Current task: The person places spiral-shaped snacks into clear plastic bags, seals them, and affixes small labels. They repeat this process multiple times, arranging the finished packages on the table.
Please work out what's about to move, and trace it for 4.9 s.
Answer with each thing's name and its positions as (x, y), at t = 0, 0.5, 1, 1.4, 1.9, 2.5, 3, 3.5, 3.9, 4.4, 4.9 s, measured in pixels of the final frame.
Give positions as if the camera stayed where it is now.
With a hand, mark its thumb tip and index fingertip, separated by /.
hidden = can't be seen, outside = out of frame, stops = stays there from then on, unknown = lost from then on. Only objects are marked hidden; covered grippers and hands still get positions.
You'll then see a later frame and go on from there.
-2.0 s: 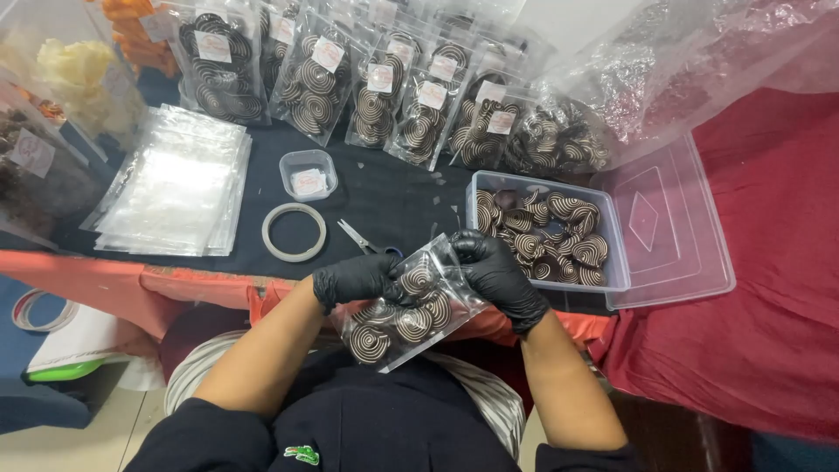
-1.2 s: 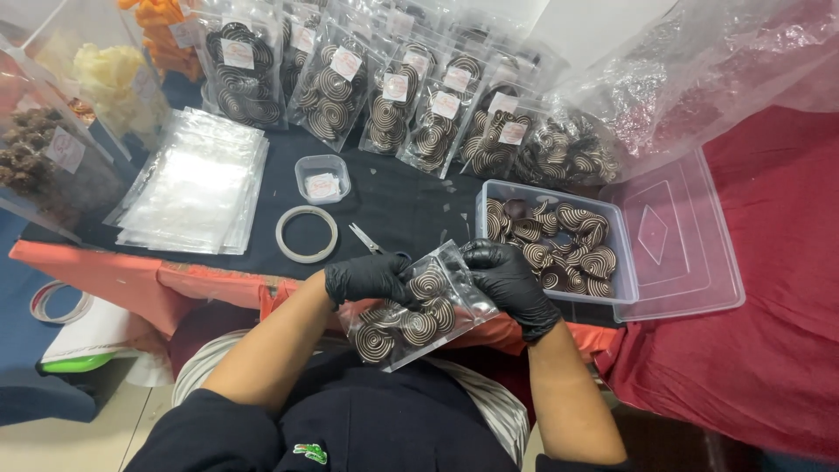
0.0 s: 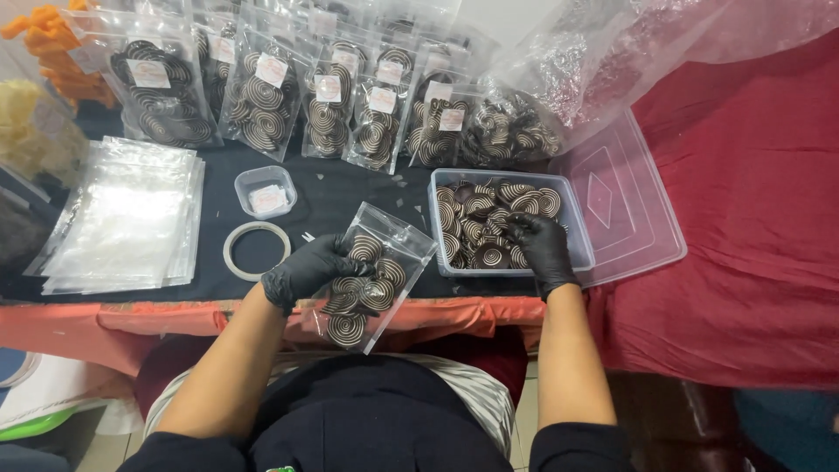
clear zip bag of spiral snacks: (371, 278) (366, 275) (369, 276) (362, 279) (362, 291) (367, 299) (367, 304) (370, 309) (367, 307) (361, 309) (364, 315)
brown spiral snack piece: hidden hidden hidden hidden (456, 220) (409, 260) (405, 262) (402, 274) (402, 281) (393, 276) (403, 295)
left hand: (383, 272)/(383, 260) (377, 269)/(377, 258) (381, 271)/(382, 261) (378, 274)/(379, 263) (380, 280)/(381, 274) (384, 293)/(385, 282) (386, 292)/(385, 282) (386, 313)/(388, 289) (385, 306)/(388, 284) (381, 306)/(384, 285) (384, 314)/(386, 294)
right hand: (503, 229)/(502, 219) (514, 237)/(517, 212) (489, 233)/(491, 218) (489, 225)/(487, 214) (468, 212)/(475, 206) (413, 257)/(415, 241) (405, 258)/(412, 249) (406, 263)/(405, 251) (419, 272)/(409, 263) (399, 270)/(400, 258) (423, 291)/(411, 286)

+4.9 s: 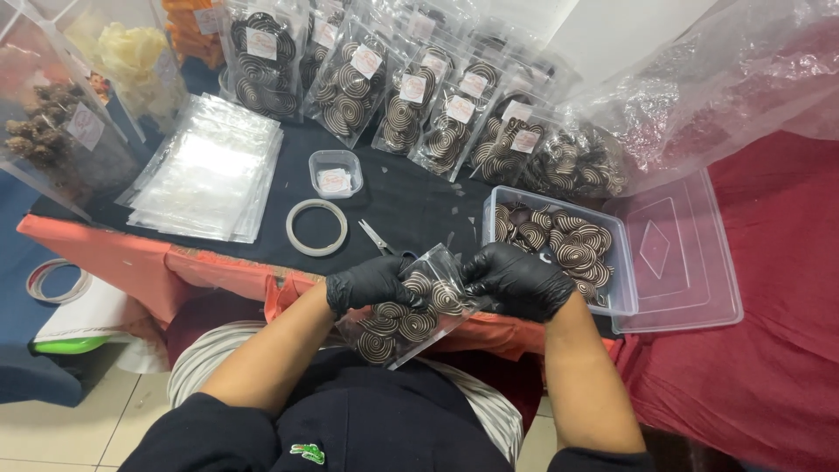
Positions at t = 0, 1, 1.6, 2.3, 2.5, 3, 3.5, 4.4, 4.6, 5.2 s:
clear zip bag of spiral snacks: (405, 308) (401, 281) (401, 297) (401, 284) (404, 282) (409, 285) (413, 298) (412, 305) (410, 306) (405, 305)
brown spiral snack piece: (446, 296) (427, 267) (434, 289) (429, 271) (431, 270) (435, 273) (442, 289) (444, 301) stops
brown spiral snack piece: hidden hidden hidden hidden hidden (549, 244) (465, 247) (438, 265) (427, 267) (422, 271)
left hand: (425, 311)/(428, 293) (420, 278)/(421, 259) (420, 291)/(423, 271) (417, 277)/(418, 257) (419, 275)/(419, 258) (425, 282)/(427, 260) (427, 299)/(433, 277) (429, 312)/(437, 286) (428, 300)/(434, 282) (428, 297)/(431, 286)
right hand: (466, 297)/(456, 290) (513, 229)/(510, 219) (429, 280)/(434, 271) (535, 253)/(536, 247) (522, 265)/(523, 247) (543, 237)/(549, 229) (474, 254)/(474, 241) (448, 275)/(456, 259) (452, 280)/(452, 264) (437, 285)/(440, 271)

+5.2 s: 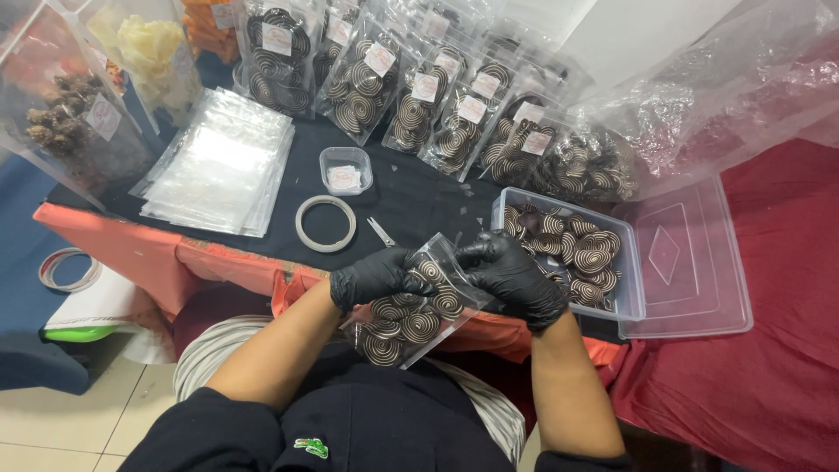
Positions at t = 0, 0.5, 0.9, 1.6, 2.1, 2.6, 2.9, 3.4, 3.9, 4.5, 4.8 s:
clear zip bag of spiral snacks: (412, 304) (408, 288) (406, 289) (403, 298) (404, 287) (424, 266) (433, 253) (442, 225) (458, 226) stops
brown spiral snack piece: (447, 303) (438, 282) (437, 281) (434, 288) (434, 279) (449, 258) (458, 240) hidden hidden hidden hidden
brown spiral snack piece: (430, 270) (417, 253) (415, 251) hidden hidden hidden hidden hidden hidden hidden hidden
left hand: (435, 296)/(438, 286) (431, 269)/(432, 259) (433, 268)/(432, 251) (418, 257)/(422, 246) (429, 249)/(425, 237) (436, 223)/(433, 212) (453, 209)/(448, 198) (437, 161)/(437, 163) (459, 171)/(453, 164) (443, 163)/(436, 160) (425, 287)/(443, 256)
right hand: (444, 284)/(448, 271) (454, 240)/(459, 205) (437, 259)/(447, 221) (439, 262)/(441, 250) (430, 257)/(433, 245) (438, 227)/(436, 218) (455, 216)/(455, 202) (492, 183)/(499, 176) (477, 170)/(475, 164) (497, 182)/(492, 178) (471, 181)/(473, 169)

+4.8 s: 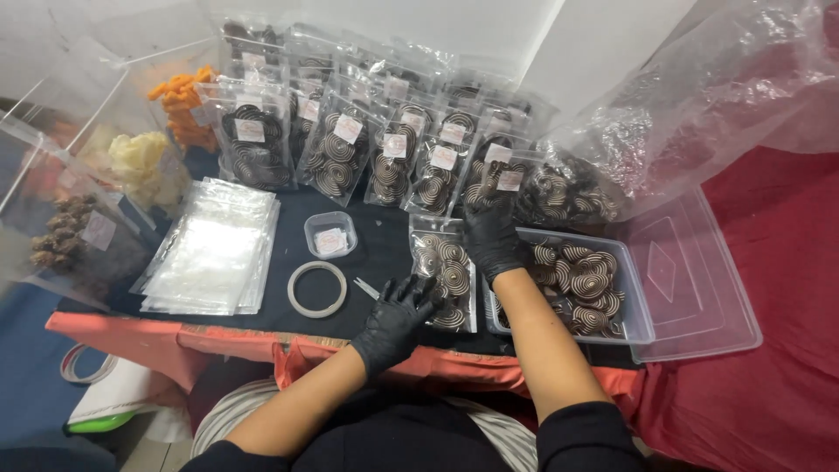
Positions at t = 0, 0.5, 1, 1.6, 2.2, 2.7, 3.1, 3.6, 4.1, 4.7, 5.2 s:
small white label with red print: hidden hidden (340, 230) (349, 279) (366, 286) (358, 280) (346, 281) (349, 283) (346, 281) (342, 279) (352, 283)
scissors with dark blue handles: (371, 291) (371, 291) (371, 291) (371, 291) (371, 291) (371, 291) (371, 291) (371, 291) (382, 298) (394, 306) (375, 327)
left hand: (422, 339)/(434, 306) (423, 308)/(420, 287) (429, 319)/(428, 292) (331, 321)/(323, 298) (321, 312)/(316, 301) (335, 298)/(330, 280) (334, 274)/(329, 268) (348, 259)/(343, 260) (352, 259)/(347, 256) (330, 278)/(328, 268) (335, 289)/(329, 272)
right hand: (452, 229)/(453, 217) (326, 247)/(316, 227) (348, 229)/(339, 219) (349, 279)/(337, 270) (358, 272)/(355, 264) (374, 273)/(374, 265) (369, 277)/(372, 282) (367, 280)/(372, 286) (358, 289)/(354, 279) (340, 312)/(343, 279) (377, 328)/(390, 320)

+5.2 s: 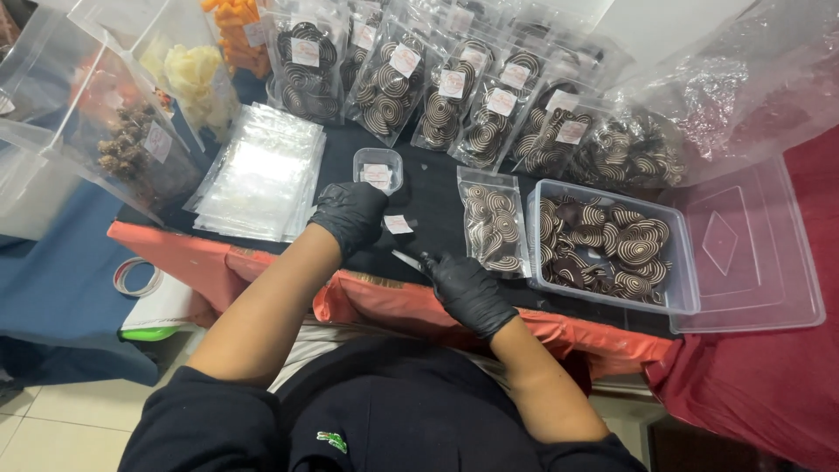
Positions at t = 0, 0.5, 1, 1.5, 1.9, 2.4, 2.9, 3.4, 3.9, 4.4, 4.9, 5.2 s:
small white label with red print: (397, 224) (392, 229) (392, 230) (414, 214) (440, 217) (407, 263) (400, 236) (442, 245) (505, 254) (507, 217) (494, 218) (493, 219)
scissors with dark blue handles: (422, 266) (398, 259) (388, 259) (428, 244) (447, 252) (405, 294) (429, 240) (419, 224) stops
left hand: (380, 228)/(375, 211) (381, 227)/(376, 212) (378, 227)/(375, 216) (382, 234)/(381, 221) (382, 247)/(377, 231) (402, 253)/(398, 250) (391, 231)/(385, 224) (437, 242)/(430, 230) (477, 220)/(464, 216) (448, 235)/(443, 226) (487, 241)/(472, 206) (486, 220)/(475, 200)
right hand: (421, 270)/(433, 264) (413, 256)/(391, 268) (398, 250)/(391, 268) (425, 258)/(417, 253) (443, 277)/(442, 249) (407, 327)/(406, 298) (425, 257)/(435, 256) (457, 248)/(459, 244) (519, 262)/(521, 260) (513, 226)/(517, 221) (504, 229)/(508, 226) (503, 227)/(508, 225)

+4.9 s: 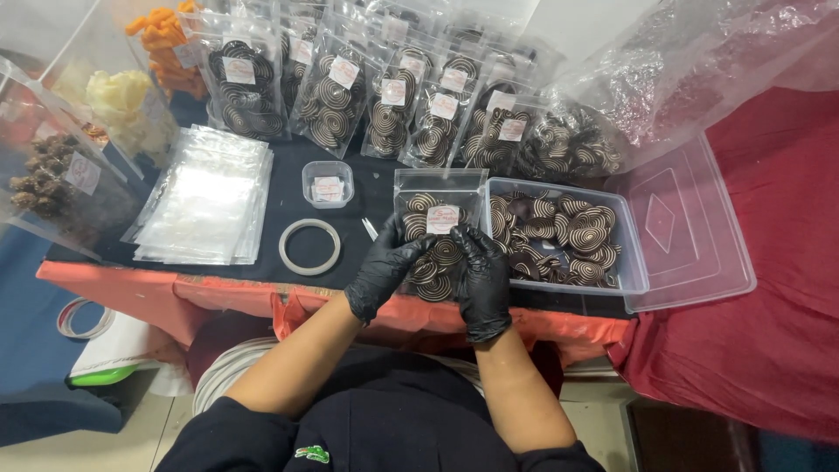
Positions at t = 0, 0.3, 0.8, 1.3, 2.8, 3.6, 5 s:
clear zip bag of spiral snacks: (435, 236) (437, 237) (440, 238) (447, 247) (237, 74) (285, 88) (283, 67)
small white label with red print: (443, 219) (442, 220) (447, 222) (451, 226) (242, 60) (291, 64) (284, 50)
left hand: (439, 243)/(422, 210) (435, 221)/(424, 203) (440, 224)/(431, 210) (428, 225)/(434, 224) (379, 276)/(377, 254) (373, 265)/(372, 250) (390, 281)/(388, 254)
right hand: (452, 229)/(458, 226) (450, 227)/(456, 225) (455, 230)/(475, 227) (471, 218)/(470, 218) (288, 59)/(290, 51) (330, 66)/(329, 70) (330, 103)/(332, 98)

